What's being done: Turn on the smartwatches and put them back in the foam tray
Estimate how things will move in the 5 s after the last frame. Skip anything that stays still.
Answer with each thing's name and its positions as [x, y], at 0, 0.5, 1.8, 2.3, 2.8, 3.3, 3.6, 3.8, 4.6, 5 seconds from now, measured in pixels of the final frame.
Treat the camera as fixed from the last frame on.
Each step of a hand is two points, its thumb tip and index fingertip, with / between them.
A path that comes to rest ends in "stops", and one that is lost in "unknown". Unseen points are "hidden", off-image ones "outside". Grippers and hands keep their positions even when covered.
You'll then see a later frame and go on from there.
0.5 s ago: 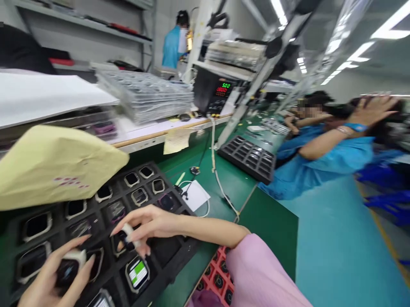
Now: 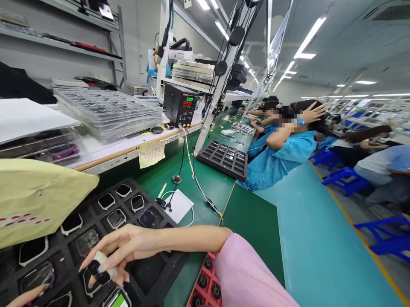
silver smartwatch: hidden [40, 303] outside outside outside outside outside outside outside outside
silver smartwatch: [101, 269] [101, 256] [86, 266] [82, 271] [82, 271] [85, 268] [84, 270] [86, 268] [88, 266] [89, 266]
right hand: [108, 272]/[84, 266] [100, 256]/[83, 252] [85, 265]/[70, 259] [85, 269]/[63, 266] [85, 270]/[64, 268] [88, 269]/[67, 265] [87, 268]/[67, 264] [87, 267]/[68, 263] [90, 265]/[71, 261] [89, 262]/[70, 260]

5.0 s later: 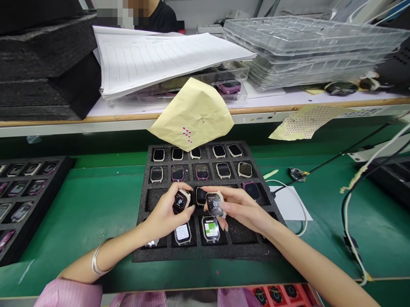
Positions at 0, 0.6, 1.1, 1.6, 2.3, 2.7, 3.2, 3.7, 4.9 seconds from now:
silver smartwatch: [181, 201] [189, 199] [187, 199] [181, 203] [182, 204] [182, 204] [182, 205] [182, 204] [185, 197]
left hand: [191, 208]/[192, 190] [189, 203]/[195, 184] [192, 205]/[194, 188] [187, 209]/[192, 197] [189, 209]/[194, 197] [188, 210]/[193, 197] [187, 210]/[194, 198] [188, 210]/[194, 196] [194, 208]/[192, 180]

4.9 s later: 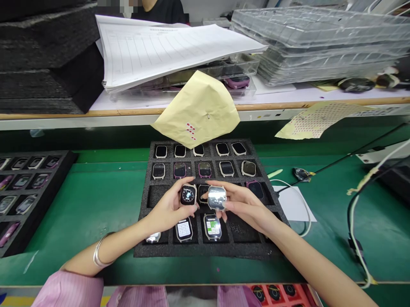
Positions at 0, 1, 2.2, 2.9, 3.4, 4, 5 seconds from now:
silver smartwatch: [188, 194] [186, 197] [183, 201] [182, 200] [182, 199] [178, 194] [191, 195]
silver smartwatch: [217, 198] [216, 196] [218, 204] [221, 205] [222, 204] [226, 203] [220, 199]
left hand: [197, 207]/[195, 177] [196, 205]/[196, 189] [190, 206]/[195, 194] [190, 204]/[193, 192] [190, 202]/[192, 192] [189, 198]/[189, 186] [190, 200]/[197, 184]
right hand: [222, 202]/[207, 182] [221, 198]/[208, 177] [223, 204]/[208, 189] [226, 205]/[210, 190] [227, 205]/[211, 188] [232, 203]/[215, 186] [221, 198]/[210, 176]

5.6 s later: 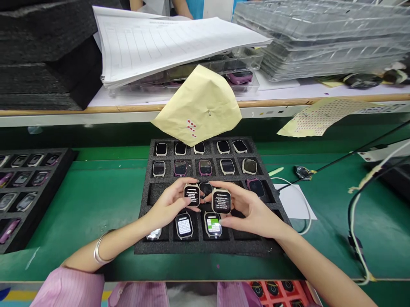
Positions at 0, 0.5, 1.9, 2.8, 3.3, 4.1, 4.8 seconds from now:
silver smartwatch: [192, 195] [189, 201] [155, 195] stops
silver smartwatch: [222, 201] [245, 224] stops
silver smartwatch: hidden [269, 226] [266, 189] [232, 188] [232, 193] [233, 193] [235, 194]
silver smartwatch: hidden hidden [185, 190] [199, 187] [198, 191] stops
left hand: [194, 198]/[198, 182] [196, 200]/[197, 189] [194, 191]/[189, 192] [207, 193]/[210, 174] [205, 196]/[212, 178] stops
right hand: [218, 217]/[208, 184] [251, 231]/[241, 204] [277, 188]/[260, 168] [237, 189]/[223, 172] [238, 194]/[223, 176] [239, 196]/[223, 179] [242, 196]/[226, 179]

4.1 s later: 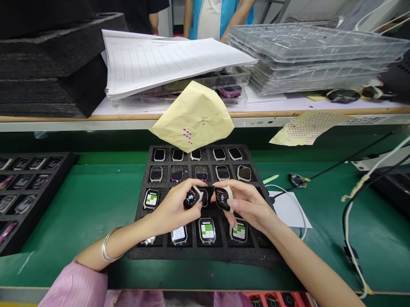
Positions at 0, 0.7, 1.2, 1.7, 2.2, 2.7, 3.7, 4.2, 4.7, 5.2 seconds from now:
silver smartwatch: [224, 198] [226, 198] [227, 197] [224, 195] [225, 196] [223, 197] [263, 236] stops
purple smartwatch: hidden hidden hidden hidden hidden hidden [255, 195] [216, 188] [220, 197] [219, 197]
left hand: [198, 202]/[206, 186] [197, 200]/[204, 186] [197, 200]/[204, 185] [201, 202]/[203, 179] [196, 195]/[202, 180] [198, 195]/[202, 182] [201, 204]/[201, 187] [196, 200]/[198, 186] [195, 204]/[200, 192] [197, 204]/[201, 190]
right hand: [229, 200]/[215, 184] [231, 200]/[217, 184] [233, 200]/[220, 184] [226, 196]/[211, 181] [223, 198]/[215, 172] [219, 210]/[213, 176] [247, 197]/[249, 189] [219, 187]/[206, 168] [226, 200]/[208, 180] [225, 200]/[208, 180]

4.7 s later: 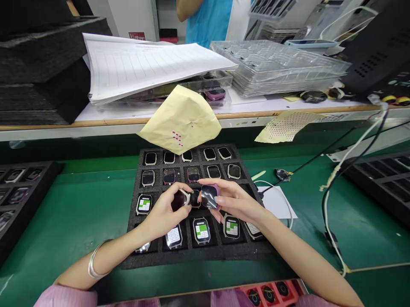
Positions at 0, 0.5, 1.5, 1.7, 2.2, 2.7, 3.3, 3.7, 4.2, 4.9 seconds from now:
purple smartwatch: [210, 196] [209, 196] [211, 199] [211, 199] [212, 199] [213, 200] [210, 192] [212, 193] [212, 195] [245, 192]
left hand: [187, 205]/[192, 193] [190, 204]/[193, 190] [188, 205]/[191, 194] [187, 204]/[191, 193] [186, 204]/[190, 194] [188, 204]/[191, 193] [189, 198]/[191, 181] [185, 198]/[189, 182] [187, 198]/[190, 185] [189, 194]/[192, 186]
right hand: [216, 198]/[198, 180] [215, 198]/[199, 180] [214, 202]/[198, 187] [214, 201]/[198, 188] [216, 201]/[200, 186] [216, 203]/[201, 187] [210, 195]/[199, 177] [211, 196]/[202, 174] [208, 194]/[200, 178] [245, 201]/[238, 180]

